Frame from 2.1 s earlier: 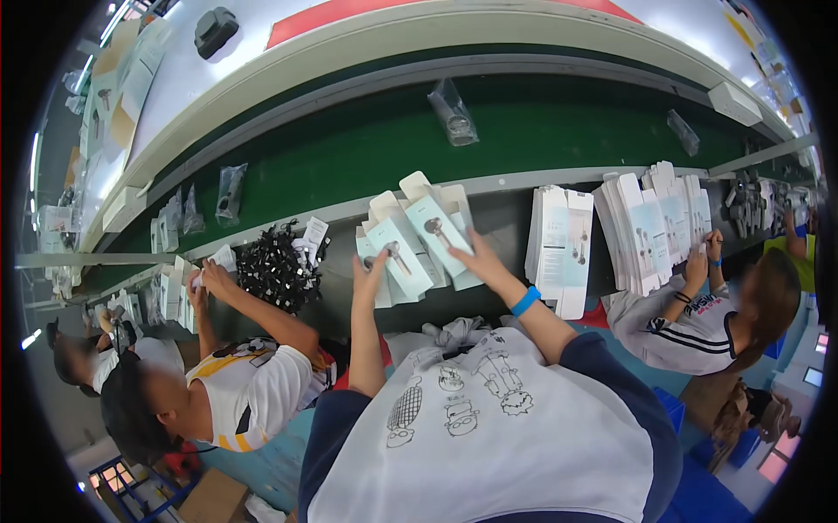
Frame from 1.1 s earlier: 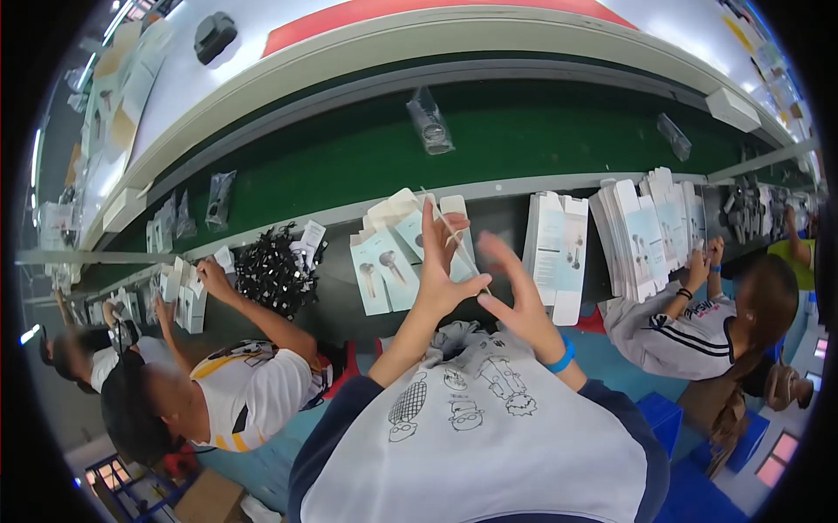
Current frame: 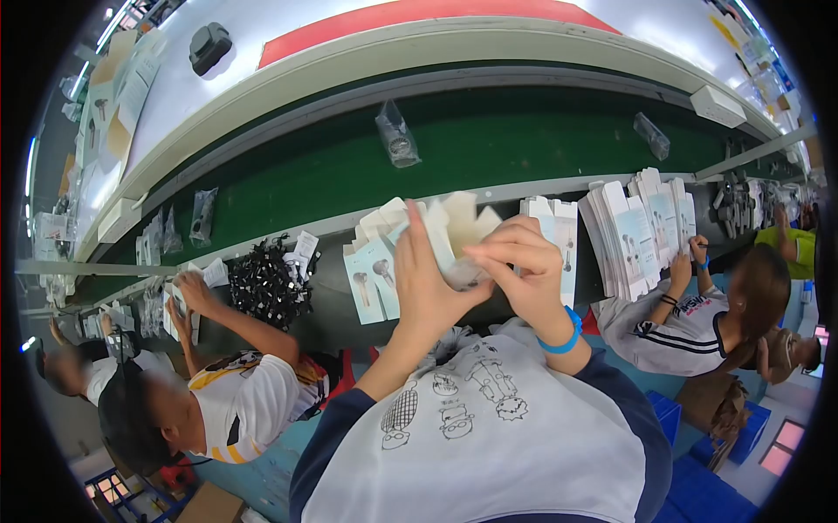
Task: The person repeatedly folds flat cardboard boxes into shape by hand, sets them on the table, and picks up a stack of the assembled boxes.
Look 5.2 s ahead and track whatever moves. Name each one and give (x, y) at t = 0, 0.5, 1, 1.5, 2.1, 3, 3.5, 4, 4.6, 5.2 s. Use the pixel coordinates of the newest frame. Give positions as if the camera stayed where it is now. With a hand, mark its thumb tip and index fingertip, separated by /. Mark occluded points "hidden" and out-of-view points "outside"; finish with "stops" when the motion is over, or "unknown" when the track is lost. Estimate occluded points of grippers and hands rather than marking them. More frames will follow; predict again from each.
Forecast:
white and teal cardboard box: (382, 272) (382, 272) (382, 272) (382, 272) (382, 272) (418, 271) (398, 279) (391, 283) (406, 266) (406, 266)
white and teal cardboard box: (456, 238) (471, 243) (500, 275) (541, 289) (586, 274) (495, 232) (496, 234) (481, 263) (483, 249) (483, 249)
white and teal cardboard box: hidden hidden hidden hidden hidden hidden hidden hidden (595, 223) (535, 204)
left hand: (483, 273)/(405, 200) (490, 275)/(436, 216) (499, 307)/(478, 268) (521, 348)/(490, 225) (544, 342)/(495, 212) (427, 272)/(403, 261) (392, 286)/(368, 269) (394, 276)/(373, 274) (489, 249)/(449, 209) (590, 268)/(479, 159)
right hand: (479, 262)/(468, 249) (500, 297)/(519, 199) (493, 274)/(476, 228) (553, 287)/(526, 292) (596, 340)/(551, 231) (496, 259)/(507, 252) (487, 273)/(502, 263) (480, 282)/(486, 253) (593, 256)/(596, 243) (569, 308)/(549, 214)

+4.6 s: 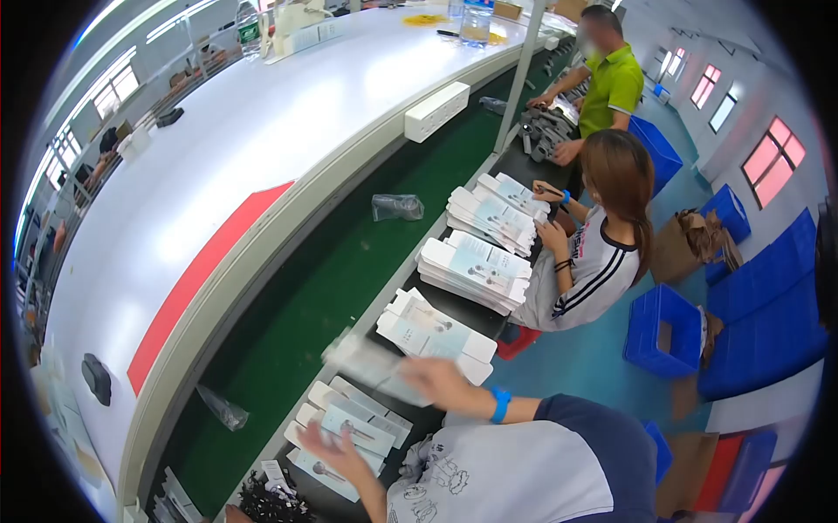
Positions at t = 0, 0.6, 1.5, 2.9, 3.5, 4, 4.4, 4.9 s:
white and teal cardboard box: (377, 366) (303, 422) (296, 432) (330, 472) (334, 365) (369, 401) (369, 402) hidden
white and teal cardboard box: hidden hidden hidden hidden hidden hidden (410, 325) (336, 402)
left hand: (341, 432)/(298, 428) (365, 428)/(267, 412) (347, 418)/(250, 424) (393, 482)/(288, 421) (301, 454)/(259, 462) (316, 470)/(304, 476) (316, 445)/(290, 447) (368, 414)/(278, 401)
right hand: (403, 381)/(399, 369) (387, 450)/(336, 399) (325, 411)/(300, 409) (366, 468)/(360, 456) (384, 386)/(365, 369) (384, 389)/(377, 375) (422, 331)/(430, 325) (365, 406)/(342, 376)

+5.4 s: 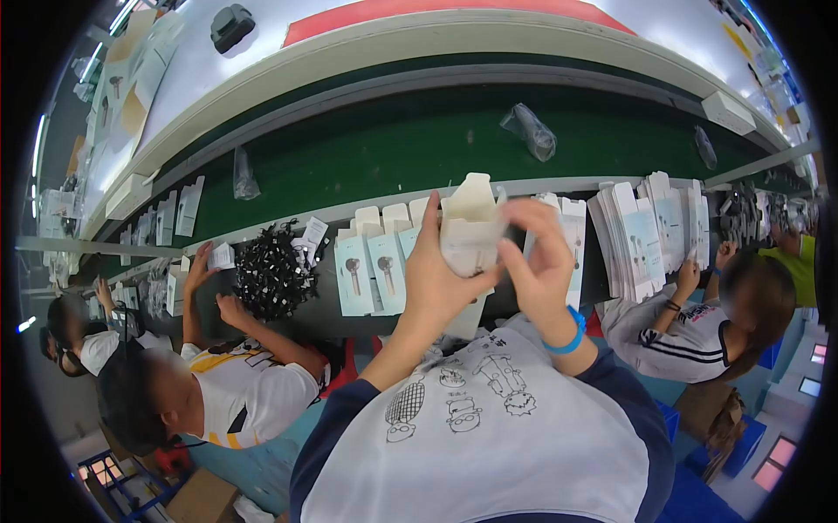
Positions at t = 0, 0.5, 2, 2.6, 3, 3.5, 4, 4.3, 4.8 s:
white and teal cardboard box: (469, 235) (480, 245) (499, 264) (498, 286) (515, 241) (453, 256) stops
white and teal cardboard box: hidden hidden hidden hidden hidden hidden hidden (540, 239) (483, 236)
left hand: (499, 267)/(433, 192) (498, 285)/(441, 201) (521, 299)/(487, 265) (509, 345)/(486, 203) (503, 307)/(441, 183) (363, 250)/(328, 256) (351, 260)/(322, 259) (437, 247)/(407, 217) (491, 274)/(431, 190)
right hand: (484, 255)/(497, 201) (487, 262)/(527, 175) (558, 250)/(509, 168) (536, 311)/(510, 278) (516, 285)/(534, 200) (464, 308)/(460, 281) (553, 240)/(591, 229) (557, 251)/(559, 249) (522, 251)/(526, 206)

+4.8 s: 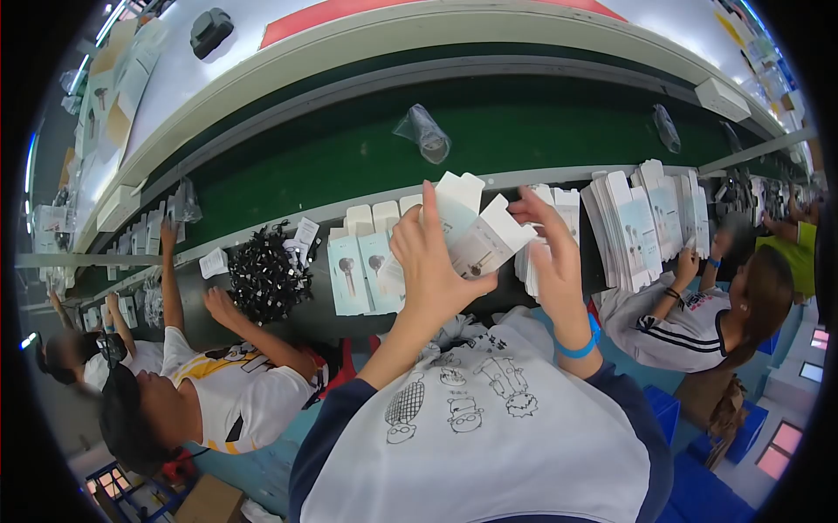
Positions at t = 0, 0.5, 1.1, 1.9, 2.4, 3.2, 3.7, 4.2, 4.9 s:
white and teal cardboard box: (478, 231) (456, 228) (450, 225) (474, 276) (458, 279) (437, 264) (485, 247) (458, 237) (428, 257)
left hand: (487, 271)/(422, 186) (476, 256)/(398, 184) (487, 257)/(422, 192) (488, 297)/(474, 267) (486, 318)/(432, 246) (482, 310)/(416, 202) (456, 318)/(449, 292) (455, 318)/(448, 298) (418, 286)/(394, 267)
right hand: (519, 246)/(521, 200) (491, 257)/(481, 236) (481, 252)/(524, 185) (483, 257)/(465, 197) (494, 248)/(488, 246) (475, 337)/(484, 223) (497, 238)/(519, 210) (452, 241)/(478, 213) (459, 281)/(437, 266)

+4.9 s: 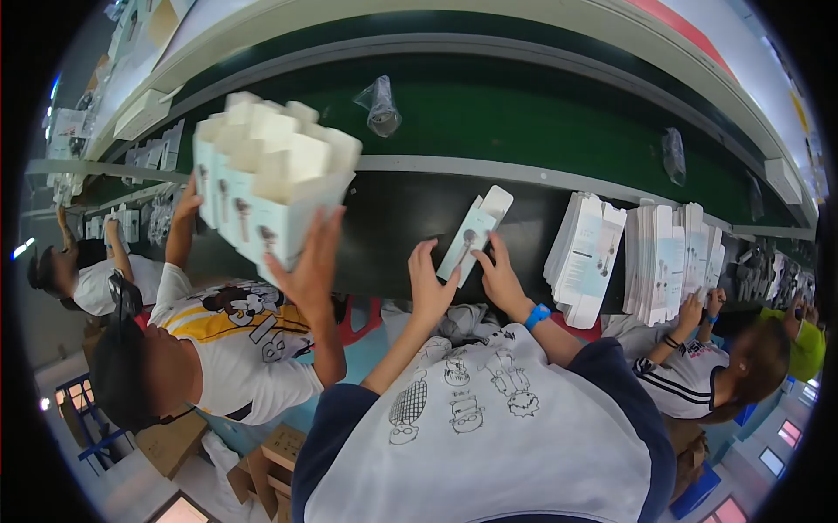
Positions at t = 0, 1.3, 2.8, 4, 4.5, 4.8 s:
white and teal cardboard box: (471, 239) (381, 218) stops
white and teal cardboard box: hidden (513, 221) (533, 255) (452, 258) (431, 214) (413, 206)
left hand: (454, 267)/(435, 241) (554, 257)/(490, 168) (543, 277)/(537, 250) (462, 276)/(450, 216) (452, 248)/(433, 217) (430, 240)/(423, 205)
right hand: (492, 270)/(475, 250) (535, 274)/(540, 252) (585, 237)/(562, 186) (475, 279)/(467, 242) (520, 241)/(537, 214) (592, 259)/(626, 263)

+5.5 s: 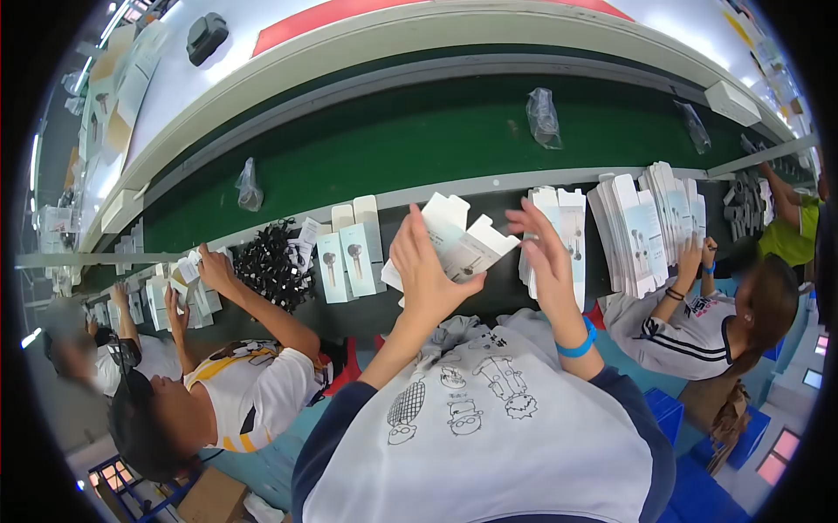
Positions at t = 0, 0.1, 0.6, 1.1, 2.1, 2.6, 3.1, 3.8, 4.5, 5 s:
white and teal cardboard box: (458, 242) (452, 244) (419, 235) (460, 262) (405, 237) (397, 244) stops
white and teal cardboard box: hidden hidden hidden hidden hidden (571, 253) (474, 232) (469, 252) (477, 288) (473, 285)
left hand: (477, 273)/(412, 207) (480, 276)/(414, 212) (457, 252)/(424, 223) (473, 282)/(457, 256) (393, 260)/(379, 222) (411, 274)/(393, 246) (486, 265)/(429, 192) (485, 276)/(442, 225) (490, 339)/(466, 224) (485, 342)/(457, 207)
right hand: (517, 252)/(516, 212) (483, 253)/(480, 215) (439, 309)/(494, 199) (485, 249)/(480, 195) (431, 297)/(415, 269) (585, 251)/(601, 245) (522, 248)/(520, 212) (479, 246)/(494, 196) (497, 314)/(484, 276) (542, 336)/(470, 273)

